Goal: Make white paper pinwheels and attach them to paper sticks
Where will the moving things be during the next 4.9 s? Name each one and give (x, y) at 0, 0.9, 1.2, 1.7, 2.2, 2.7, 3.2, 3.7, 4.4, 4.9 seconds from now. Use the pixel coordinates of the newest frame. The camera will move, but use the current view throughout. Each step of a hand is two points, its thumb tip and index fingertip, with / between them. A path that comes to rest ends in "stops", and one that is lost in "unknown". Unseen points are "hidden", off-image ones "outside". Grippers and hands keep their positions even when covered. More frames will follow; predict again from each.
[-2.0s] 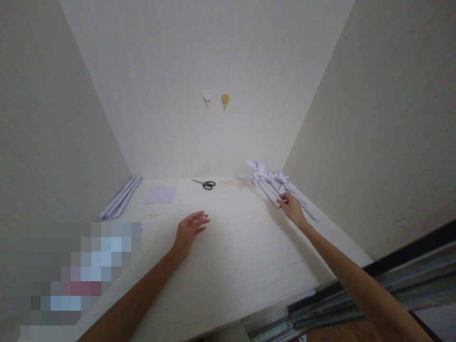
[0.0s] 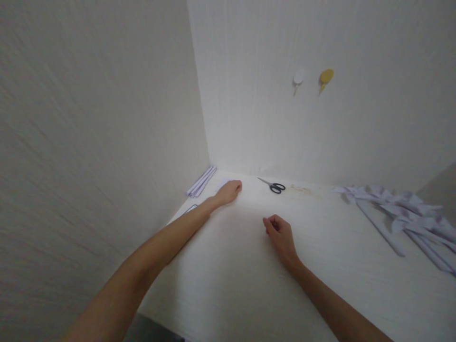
square sheet of white paper: (225, 185) (225, 185) (225, 185) (225, 185) (225, 185) (238, 185) (237, 181) (238, 183) (263, 188) (263, 236)
left hand: (241, 191)/(241, 193) (233, 194)/(232, 193) (233, 192)/(233, 194) (233, 192)/(233, 192) (235, 193)/(234, 191) (235, 187)/(233, 188) (235, 183)/(232, 185) (235, 189)/(231, 188) (248, 179)/(238, 185) (255, 217)/(246, 227)
right hand: (264, 218)/(268, 229) (264, 219)/(267, 229) (264, 219)/(267, 229) (263, 218)/(266, 228) (262, 219)/(265, 229) (263, 219)/(266, 229) (262, 219)/(266, 229) (262, 219)/(265, 228) (284, 210)/(273, 212) (281, 239)/(284, 231)

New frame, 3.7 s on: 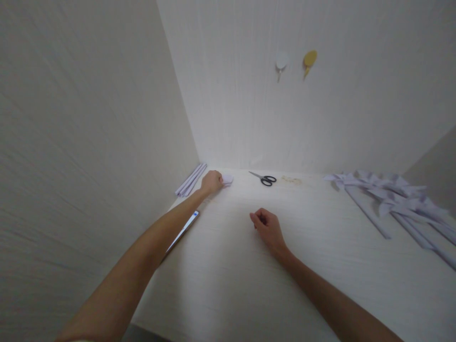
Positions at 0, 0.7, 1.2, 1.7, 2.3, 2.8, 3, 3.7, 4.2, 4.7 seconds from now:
square sheet of white paper: (225, 179) (238, 187) (238, 238) (238, 231) (248, 246) (258, 235) stops
left hand: (225, 185)/(221, 184) (234, 174)/(224, 181) (243, 212)/(235, 223) (242, 213)/(234, 226) (259, 239)/(245, 247) (262, 237)/(262, 241) (263, 244)/(264, 239) (261, 241)/(263, 242) stops
right hand: (252, 214)/(255, 223) (273, 203)/(263, 206) (270, 233)/(274, 224) (272, 244)/(264, 242) (267, 240)/(270, 248) (272, 233)/(273, 238) stops

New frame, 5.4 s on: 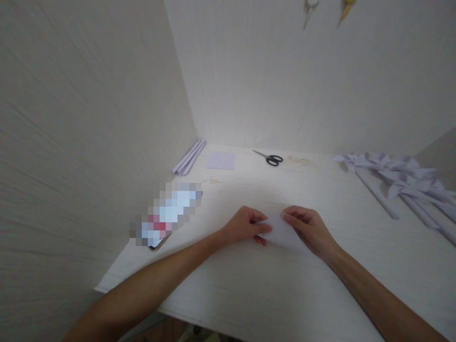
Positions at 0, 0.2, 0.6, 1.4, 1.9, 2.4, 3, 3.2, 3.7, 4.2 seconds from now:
square sheet of white paper: (283, 234) (283, 235) (278, 246) (279, 221) (268, 230) (260, 226) (259, 228) (260, 224) (260, 219) (260, 214)
left hand: (275, 229)/(271, 232) (275, 233)/(272, 235) (278, 229)/(270, 237) (260, 203)/(258, 204) (253, 196)/(251, 200) (251, 195)/(248, 211) (249, 192)/(251, 202) (251, 192)/(252, 203) (255, 195)/(251, 208) (254, 195)/(252, 208)
right hand: (282, 216)/(281, 218) (281, 217)/(283, 224) (274, 225)/(280, 233) (287, 209)/(288, 215) (278, 221)/(291, 231) (275, 221)/(285, 232) (271, 223)/(283, 234) (273, 220)/(284, 232) stops

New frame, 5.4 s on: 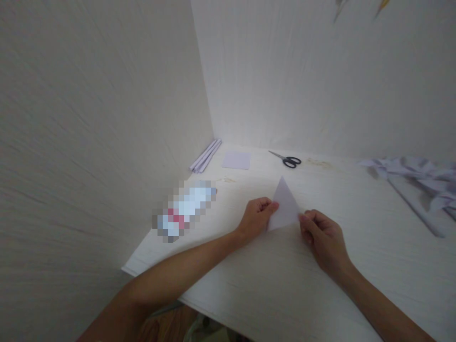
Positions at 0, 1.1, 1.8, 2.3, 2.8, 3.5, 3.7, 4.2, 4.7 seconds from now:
square sheet of white paper: (284, 207) (296, 201) (298, 200) (299, 200) (303, 198) (287, 221) (297, 223) (292, 209) (310, 207)
left hand: (278, 203)/(275, 213) (284, 205)/(282, 214) (282, 206)/(278, 216) (283, 206)/(274, 220) (278, 207)/(275, 218) (280, 206)/(274, 215) (287, 219)/(279, 220) (274, 201)/(270, 207) (291, 226)/(284, 228)
right hand: (299, 215)/(306, 228) (309, 210)/(314, 222) (310, 209)/(317, 223) (313, 210)/(318, 221) (316, 209)/(320, 217) (303, 218)/(309, 227) (310, 211)/(313, 219) (292, 220)/(296, 221) (306, 211)/(311, 231)

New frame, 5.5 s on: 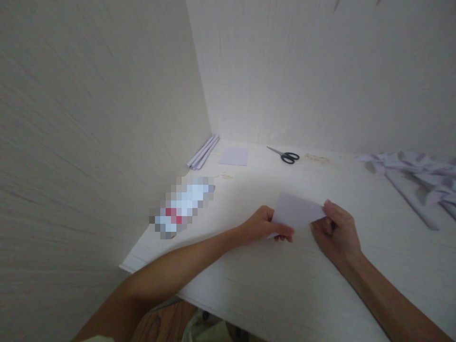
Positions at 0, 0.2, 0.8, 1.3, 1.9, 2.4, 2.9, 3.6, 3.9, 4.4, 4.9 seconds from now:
square sheet of white paper: (293, 211) (288, 209) (294, 211) (302, 208) (306, 216) (288, 205) (288, 239) (290, 249) (282, 229) (279, 214) (281, 220)
left hand: (296, 234)/(292, 238) (293, 228)/(287, 234) (299, 231)/(297, 232) (297, 229)/(293, 234) (281, 203)/(284, 220) (278, 201)/(271, 206) (288, 210)/(278, 217) (292, 218)/(277, 230) (277, 197)/(263, 212) (262, 189)/(253, 207) (272, 193)/(259, 210)
right hand: (324, 201)/(332, 226) (347, 194)/(349, 218) (296, 215)/(305, 243) (307, 212)/(317, 242) (316, 210)/(333, 236) (301, 217)/(295, 209) (302, 232)/(300, 244) (295, 227)/(293, 237) (296, 225)/(296, 239) (316, 218)/(312, 227) (297, 214)/(295, 219)

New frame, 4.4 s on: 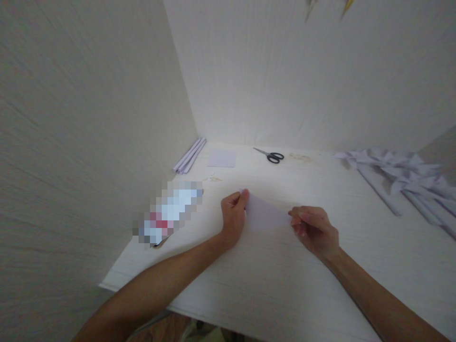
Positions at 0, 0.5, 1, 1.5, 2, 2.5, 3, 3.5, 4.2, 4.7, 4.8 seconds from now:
square sheet of white paper: (264, 214) (267, 219) (272, 219) (273, 219) (273, 220) (268, 214) (274, 216) (271, 211) (266, 219) (263, 221) (261, 222)
left hand: (248, 191)/(240, 208) (257, 194)/(246, 211) (261, 197)/(273, 197) unknown
right hand: (298, 215)/(295, 223) (281, 212)/(280, 217) (280, 212)/(285, 224) (282, 211)/(289, 224) (280, 212)/(287, 224) (273, 229)/(271, 206) (288, 204)/(289, 219) (292, 203)/(290, 217) (281, 235)/(265, 233) (275, 233)/(272, 237) (276, 228)/(272, 231)

